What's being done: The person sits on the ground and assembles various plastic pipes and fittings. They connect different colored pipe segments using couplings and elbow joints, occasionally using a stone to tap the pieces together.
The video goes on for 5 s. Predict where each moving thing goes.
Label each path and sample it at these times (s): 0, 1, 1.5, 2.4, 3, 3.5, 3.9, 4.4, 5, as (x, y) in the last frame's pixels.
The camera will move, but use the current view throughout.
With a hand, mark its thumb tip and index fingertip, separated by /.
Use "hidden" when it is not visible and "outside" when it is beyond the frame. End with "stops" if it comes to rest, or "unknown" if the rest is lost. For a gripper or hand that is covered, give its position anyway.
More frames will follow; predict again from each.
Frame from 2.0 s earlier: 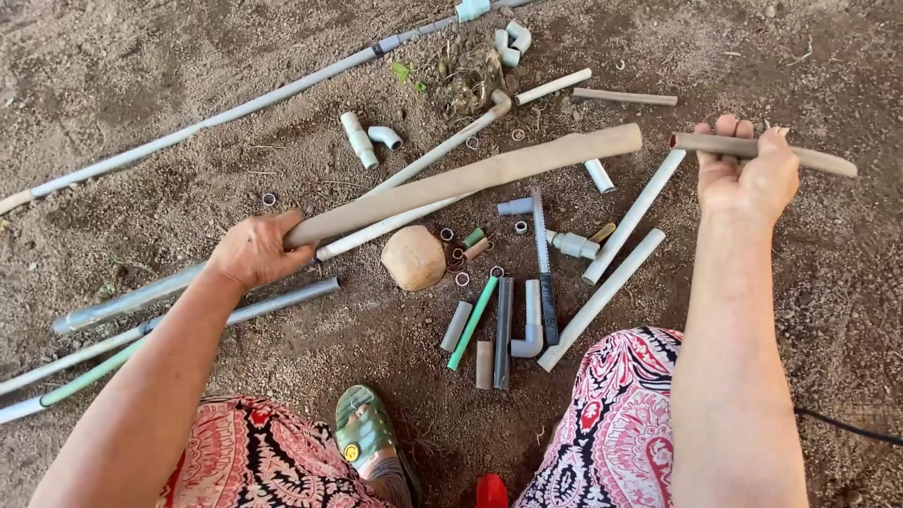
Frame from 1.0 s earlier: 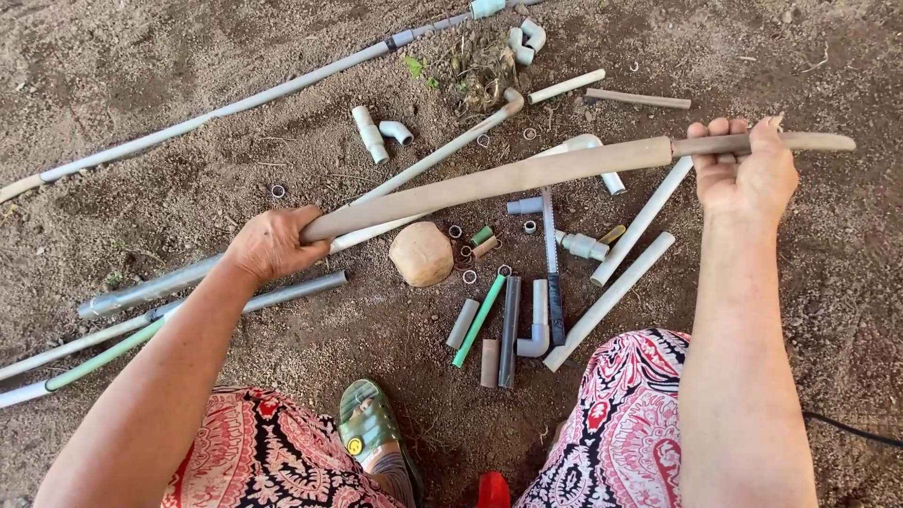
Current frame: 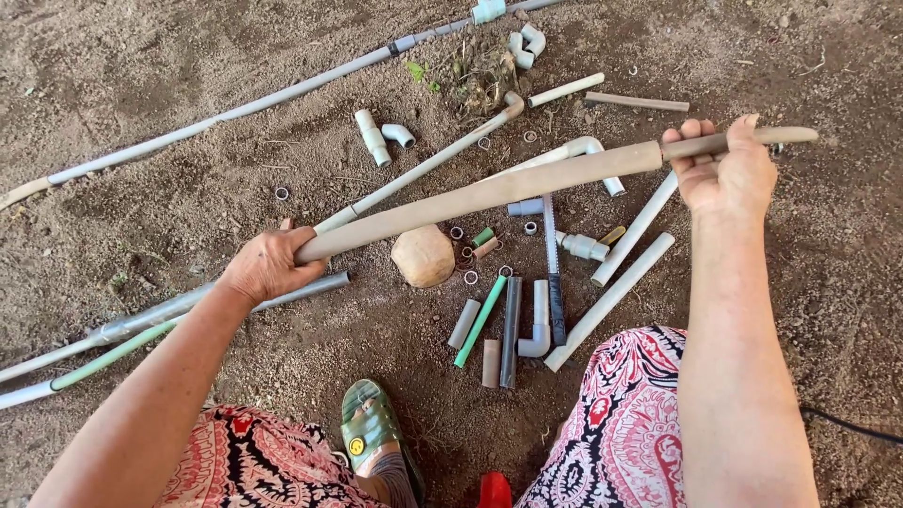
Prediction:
long tan pipe with gray end: (459, 202) (411, 302) (405, 306) (381, 307) (381, 307) (381, 307) (381, 307) (384, 328) (385, 294)
short brown pipe: (736, 140) (700, 172) (687, 171) (551, 263) (501, 269) (528, 281) stops
straight white pipe: (639, 223) (639, 223) (639, 223) (639, 223) (658, 204) (636, 161) (576, 182) (631, 188) (554, 170)
blue-gray pipe piece: (152, 316) (177, 417) (185, 425) (222, 398) (222, 398) (222, 398) (222, 398) (222, 398) (205, 406)
left hand: (317, 260)/(313, 259) (316, 350)/(305, 347) (319, 333)/(318, 323) (581, 287)/(576, 282) (591, 294)/(585, 298) (588, 278)/(589, 276) (576, 309)/(573, 289) (415, 308)/(404, 299) (379, 312)/(380, 291)
right hand: (753, 121)/(734, 119) (697, 156)/(690, 154) (674, 157)/(670, 156) (469, 193)/(468, 165) (518, 188)/(519, 165) (584, 167)/(650, 154) (561, 220)/(575, 199) (632, 146)/(631, 152) (532, 199)/(554, 183)

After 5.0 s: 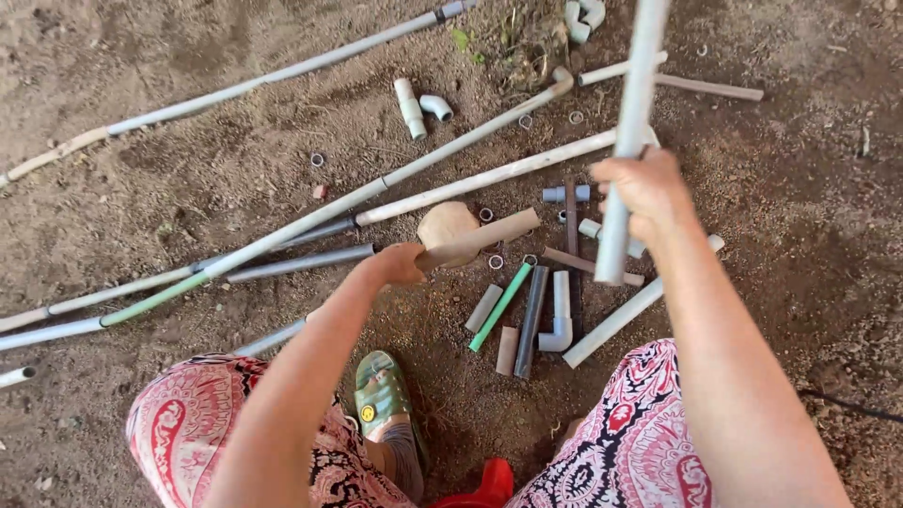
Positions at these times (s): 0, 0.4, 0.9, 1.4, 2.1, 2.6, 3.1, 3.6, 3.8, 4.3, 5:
long tan pipe with gray end: (430, 258) (412, 256) (431, 251) (485, 219) (479, 222) (490, 217) (488, 218) (482, 207) (483, 210) (481, 214) (490, 231)
straight white pipe: (632, 134) (549, 156) (566, 159) (551, 136) (550, 129) (616, 124) (718, 136) (714, 139) (713, 138) (718, 134) (737, 117)
blue-gray pipe piece: (261, 344) (233, 356) (155, 387) (163, 376) (153, 376) (165, 374) (172, 376) (169, 376) (165, 373) (163, 375) (163, 383)
left hand: (423, 276)/(424, 255) (398, 289)/(395, 261) (512, 249)/(495, 218) (508, 241)/(499, 220) (494, 232)/(494, 227) (492, 230)/(491, 231) (487, 230)/(491, 226) (484, 218)/(486, 215) (488, 224)/(489, 216) (497, 228)/(491, 208) (499, 251)/(495, 219)
right hand: (594, 170)/(619, 155) (502, 197)/(525, 175) (511, 192)/(538, 185) (488, 208)/(521, 191) (500, 209)/(527, 193) (550, 159)/(579, 153) (642, 123)/(642, 131) (632, 133)/(624, 139) (628, 137)/(625, 139) (621, 135)/(643, 138) (658, 128)/(676, 137)

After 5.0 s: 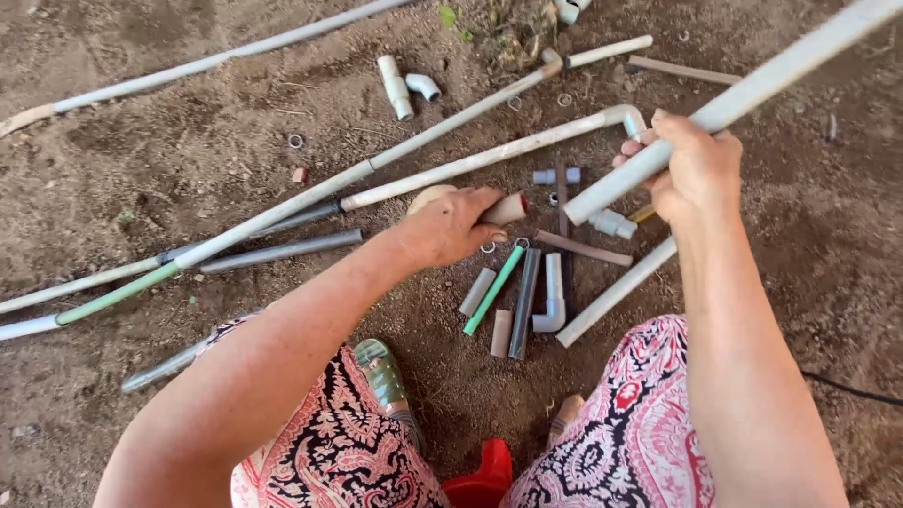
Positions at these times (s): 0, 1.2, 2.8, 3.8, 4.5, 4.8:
long tan pipe with gray end: (501, 212) (461, 174) (514, 112) (620, 164) (640, 188) (652, 191)
straight white pipe: (727, 109) (636, 184) stops
long gray, green and white pipe with elbow: (261, 222) (261, 222) (261, 222) (261, 222) (305, 233) (326, 216)
blue-gray pipe piece: (162, 370) (184, 334) (105, 233) (371, 244) (360, 279) (360, 291)
left hand: (503, 233)/(497, 202) (476, 198)/(461, 180) (334, 198)/(314, 174) (293, 252)/(289, 242) (302, 242)/(295, 226) (323, 227)/(315, 206)
right hand: (661, 115)/(674, 125) (396, 222)/(402, 214) (604, 108)/(585, 113) (584, 149)/(570, 172) (518, 213)/(516, 240) (515, 222)/(502, 252)

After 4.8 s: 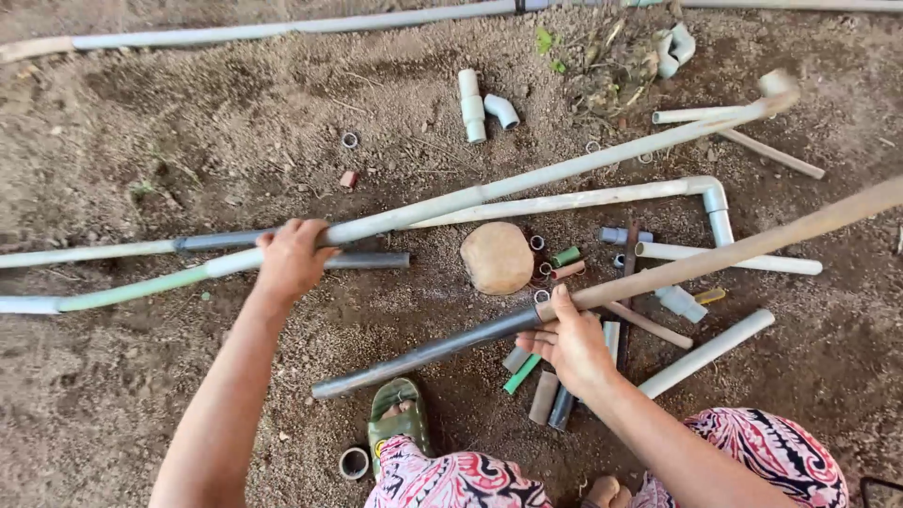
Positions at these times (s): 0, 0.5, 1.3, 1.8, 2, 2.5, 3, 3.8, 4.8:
long tan pipe with gray end: (705, 262) (649, 296) (616, 308) stops
long gray, green and white pipe with elbow: (339, 234) (595, 204) (703, 254) (684, 223) (773, 208) outside outside outside (833, 276)
pink and white joined pipe: outside outside (152, 358) (199, 369) (191, 395) (282, 323) (308, 408) (272, 365) (316, 311)
blue-gray pipe piece: (395, 365) (292, 449) (377, 442) stops
left hand: (336, 250)/(329, 224) (635, 220)/(633, 179) (407, 337)/(383, 268) (435, 295)/(421, 278) (458, 299)/(436, 275) (566, 285)/(560, 255) (528, 335)/(539, 290) (461, 339)/(461, 329) (483, 329)/(473, 264)
right hand: (561, 285)/(539, 310) (521, 307)/(530, 262) unknown

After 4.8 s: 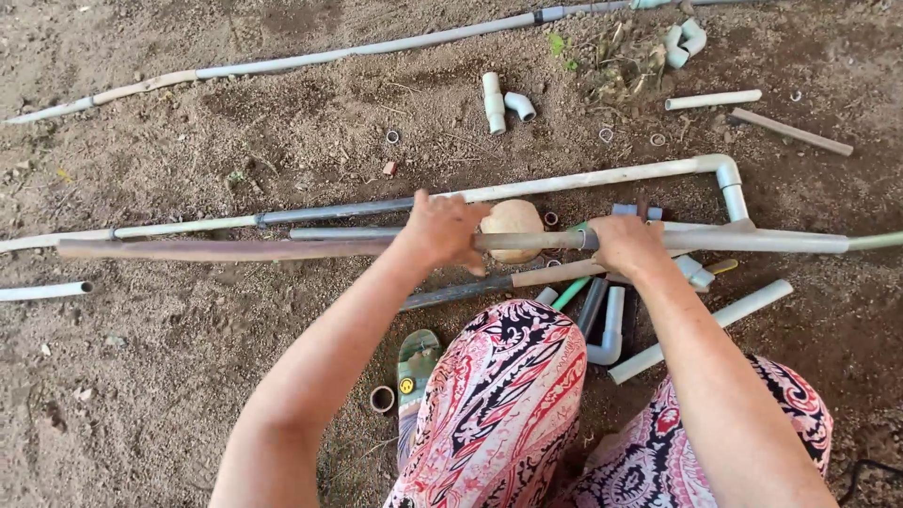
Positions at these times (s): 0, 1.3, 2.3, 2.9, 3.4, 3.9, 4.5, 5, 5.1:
long tan pipe with gray end: (586, 268) (586, 268) (615, 267) (614, 266) (706, 184) (647, 220) (735, 146) (890, 133) outside
long gray, green and white pipe with elbow: (818, 243) (850, 258) stops
pink and white joined pipe: (346, 248) (412, 178) (444, 142) (438, 157) (433, 162) (476, 124) (509, 110) (506, 168) (481, 179)
blue-gray pipe piece: (437, 296) (437, 296) (437, 296) (420, 303) (401, 305) (426, 325) stops
left hand: (481, 271)/(478, 216) (465, 189)/(439, 149) (492, 132)/(515, 90) (495, 139)/(507, 121) (504, 147)/(506, 119) (518, 160)/(506, 121) (574, 124)/(558, 100) (522, 196)/(527, 159) (493, 204)/(499, 170)
right hand: (598, 257)/(594, 248) (542, 276)/(547, 255) (517, 286)/(520, 283) (505, 288)/(506, 292) (501, 265)/(501, 261) (616, 195)/(624, 134) (621, 141)/(666, 142) (736, 116)/(721, 124) (808, 122)/(805, 131)

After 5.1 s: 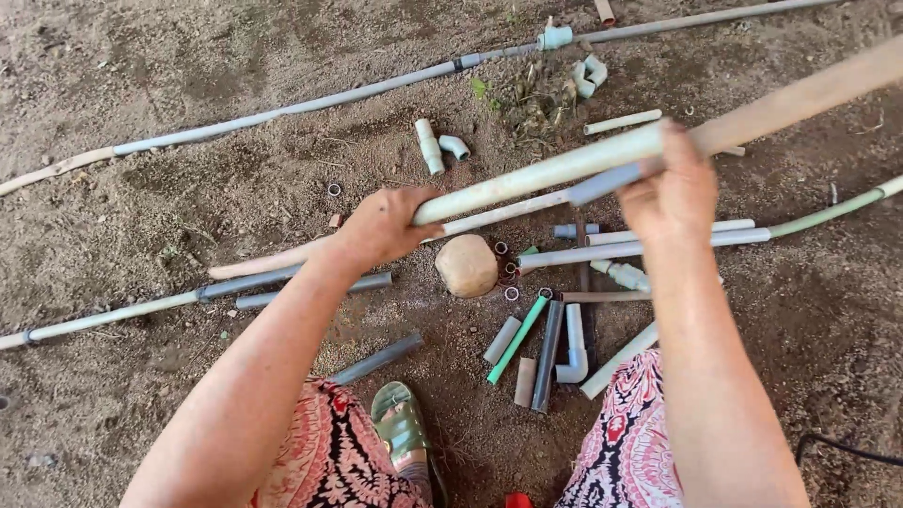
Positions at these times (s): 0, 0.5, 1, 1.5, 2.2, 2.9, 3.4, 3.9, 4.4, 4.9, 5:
long tan pipe with gray end: (755, 117) (695, 105) (572, 116) (602, 111) (620, 102) (593, 116) (564, 119) (619, 105) (735, 142) (724, 137) (721, 138)
pink and white joined pipe: (420, 214) (398, 203) (332, 154) (280, 170) (379, 188) (410, 227) (415, 227) (406, 229) (409, 233) stops
left hand: (435, 234)/(437, 204) (425, 220)/(416, 200) (317, 84)/(312, 68) (163, 132)/(203, 131) (358, 170)/(341, 192) (497, 213)/(492, 179) (503, 208)/(498, 186) (497, 200)/(490, 189) (498, 211)/(489, 199) (513, 212)/(509, 186) (512, 214)/(509, 188)
right hand: (672, 122)/(675, 130) (651, 114)/(637, 118) (539, 186)/(534, 181) (575, 174)/(574, 179) (562, 165)/(579, 166) (549, 187)/(553, 167) (502, 196)/(517, 171) (553, 157)/(571, 142) (646, 129)/(642, 145) (627, 138)/(629, 150) (623, 138)/(627, 147)

